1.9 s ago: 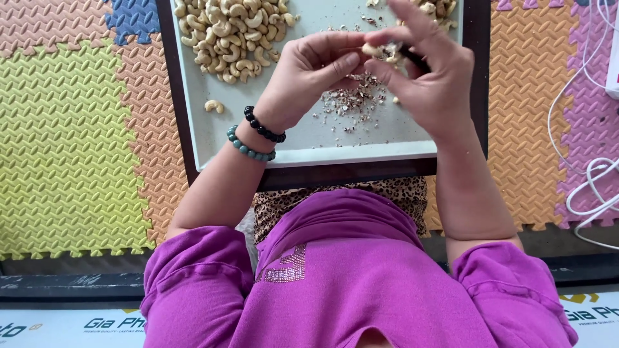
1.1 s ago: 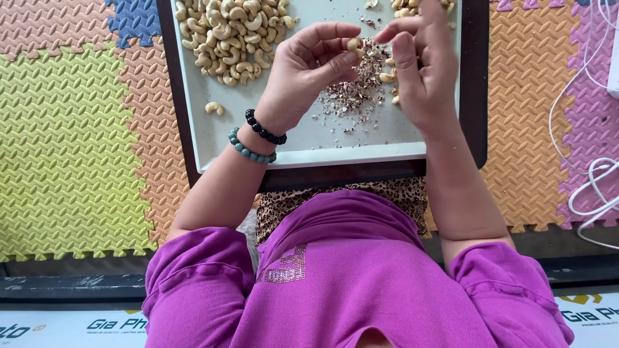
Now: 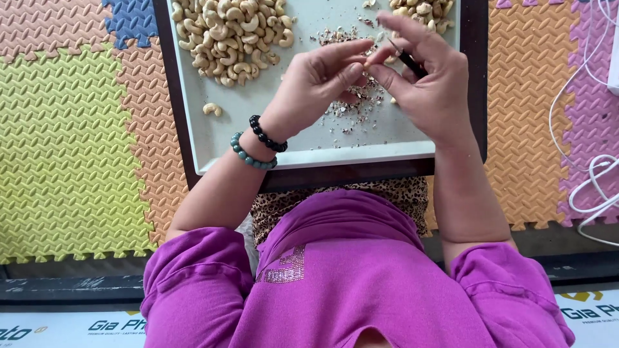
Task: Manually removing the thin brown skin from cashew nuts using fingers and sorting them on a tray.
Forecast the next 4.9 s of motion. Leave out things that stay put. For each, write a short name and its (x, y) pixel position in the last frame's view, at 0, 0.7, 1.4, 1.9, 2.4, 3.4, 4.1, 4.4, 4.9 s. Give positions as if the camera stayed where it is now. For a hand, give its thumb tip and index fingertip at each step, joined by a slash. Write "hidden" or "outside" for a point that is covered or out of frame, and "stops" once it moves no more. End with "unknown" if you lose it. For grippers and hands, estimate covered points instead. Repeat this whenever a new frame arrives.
small black-handled knife: (412, 64) (409, 67) (448, 94) (404, 58) (393, 73) (393, 73) (402, 72) (404, 76) (401, 78)
cashew nut: (366, 66) (354, 42) hidden hidden hidden hidden hidden hidden hidden
cashew nut: hidden hidden (397, 91) (364, 64) (348, 45) (349, 50) stops
left hand: (361, 73)/(369, 43) (351, 58)/(352, 33) (346, 54)/(352, 47) (358, 72)/(367, 56) (337, 45)/(342, 29) (349, 65)/(349, 28) (346, 61)/(353, 31) stops
right hand: (367, 69)/(385, 12) (374, 59)/(381, 26) (410, 91)/(397, 55) (369, 64)/(380, 12) (360, 60)/(356, 38) (361, 60)/(358, 42) (368, 55)/(366, 40) (363, 56)/(361, 44) (363, 57)/(358, 43)

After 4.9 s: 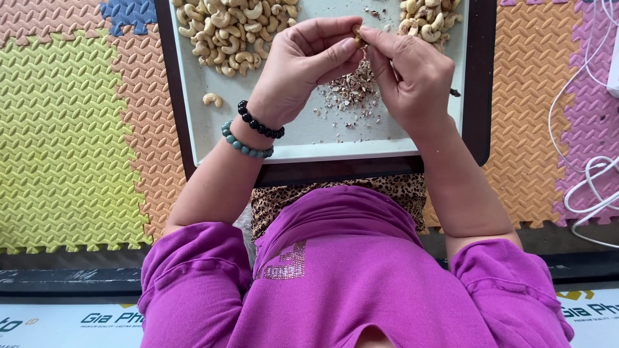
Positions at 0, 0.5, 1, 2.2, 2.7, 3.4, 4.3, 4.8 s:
small black-handled knife: (406, 69) (412, 61) (417, 83) (416, 62) (402, 66) (406, 66) (407, 76) (404, 76)
cashew nut: (388, 108) (388, 108) (388, 108) (361, 29) (372, 30) (376, 32) (376, 37) (376, 39)
left hand: (347, 48)/(356, 22) (345, 50)/(348, 29) (355, 81)/(368, 77) (357, 43)/(364, 14) (358, 47)/(367, 27) (360, 49)/(368, 28) (361, 57)/(360, 35) (363, 62)/(362, 37)
right hand: (368, 46)/(363, 31) (380, 40)/(378, 22) (384, 105)/(381, 54) (389, 41)/(386, 20) (372, 50)/(378, 25) (381, 42)/(378, 25) (371, 54)/(369, 35) (371, 55)/(369, 38)

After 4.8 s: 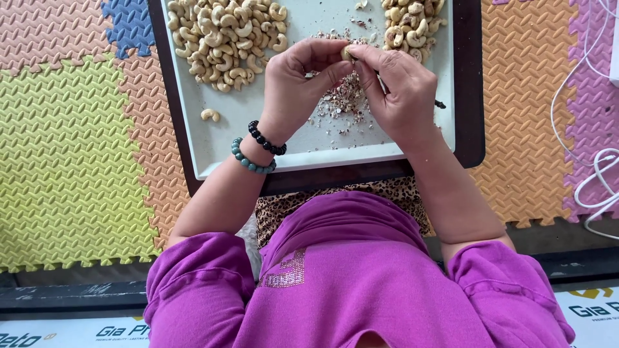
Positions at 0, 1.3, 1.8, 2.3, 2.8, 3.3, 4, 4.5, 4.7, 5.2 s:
left hand: (350, 70)/(346, 46) (350, 72)/(350, 48) (344, 67)/(341, 45) (346, 72)/(340, 61) (353, 74)/(347, 64) (348, 68)/(346, 53) (351, 76)/(349, 47) (348, 73)/(348, 43) stops
right hand: (356, 63)/(352, 48) (361, 66)/(361, 48) (365, 64)/(367, 44) (363, 67)/(362, 46) (364, 60)/(361, 46) (359, 65)/(361, 42) (361, 67)/(360, 53) stops

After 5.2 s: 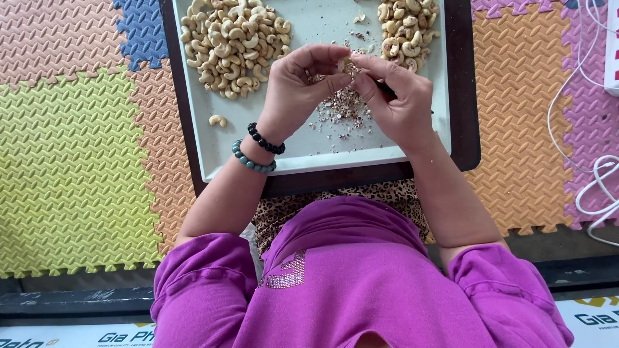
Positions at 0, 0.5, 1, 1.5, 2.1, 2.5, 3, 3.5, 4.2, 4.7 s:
left hand: (347, 83)/(345, 53) (346, 86)/(343, 63) (347, 88)/(345, 65) (347, 88)/(345, 64) (347, 92)/(346, 68) (347, 89)/(346, 64) (350, 88)/(346, 65) (348, 79)/(349, 55) (347, 80)/(344, 37) (348, 86)/(345, 54)
right hand: (354, 81)/(358, 59) (350, 87)/(354, 62) (351, 88)/(356, 65) (359, 78)/(350, 65) (355, 87)/(352, 67) (357, 76)/(349, 63) (355, 83)/(351, 62) (364, 67)/(362, 49) (353, 79)/(358, 53) (353, 78)/(355, 58)

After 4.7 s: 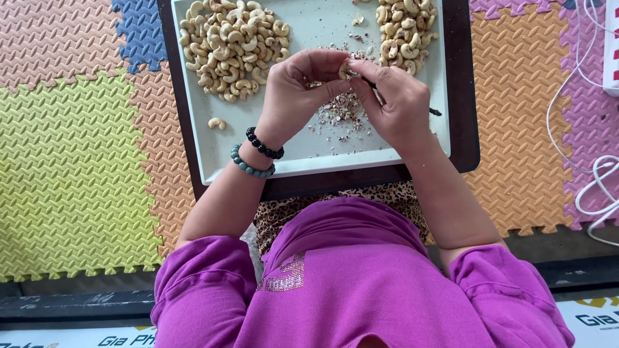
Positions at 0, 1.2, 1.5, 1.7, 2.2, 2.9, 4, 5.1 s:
small black-handled knife: (380, 92) (387, 89) (382, 92) (395, 92) (382, 85) (418, 75) (427, 81) (383, 86)
left hand: (346, 89)/(343, 57) (347, 92)/(339, 45) (348, 92)/(341, 43) (347, 89)/(337, 42) (340, 72)/(339, 58) (320, 55)/(321, 51) (345, 76)/(349, 62) (332, 64)/(336, 38)
right hand: (351, 82)/(353, 61) (357, 77)/(359, 56) (353, 87)/(353, 65) (355, 81)/(348, 64) (357, 75)/(356, 55) (396, 52)/(399, 28) (391, 65)/(375, 31) (354, 76)/(355, 48)

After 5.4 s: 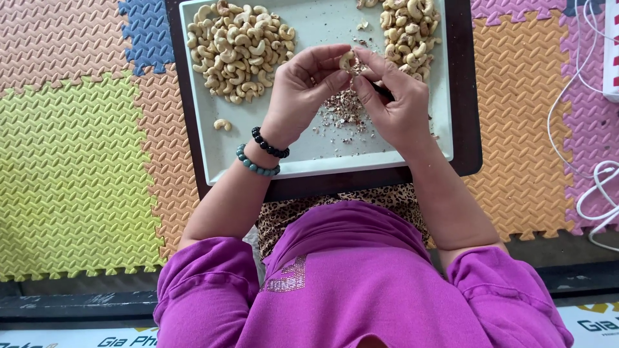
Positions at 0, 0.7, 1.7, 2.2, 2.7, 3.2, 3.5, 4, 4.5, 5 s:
right hand: (356, 82)/(360, 49) (359, 79)/(362, 58) (356, 85)/(361, 60) (365, 75)/(370, 52) (361, 81)/(365, 54) (359, 83)/(359, 62) (358, 81)/(360, 69) (356, 82)/(361, 62) stops

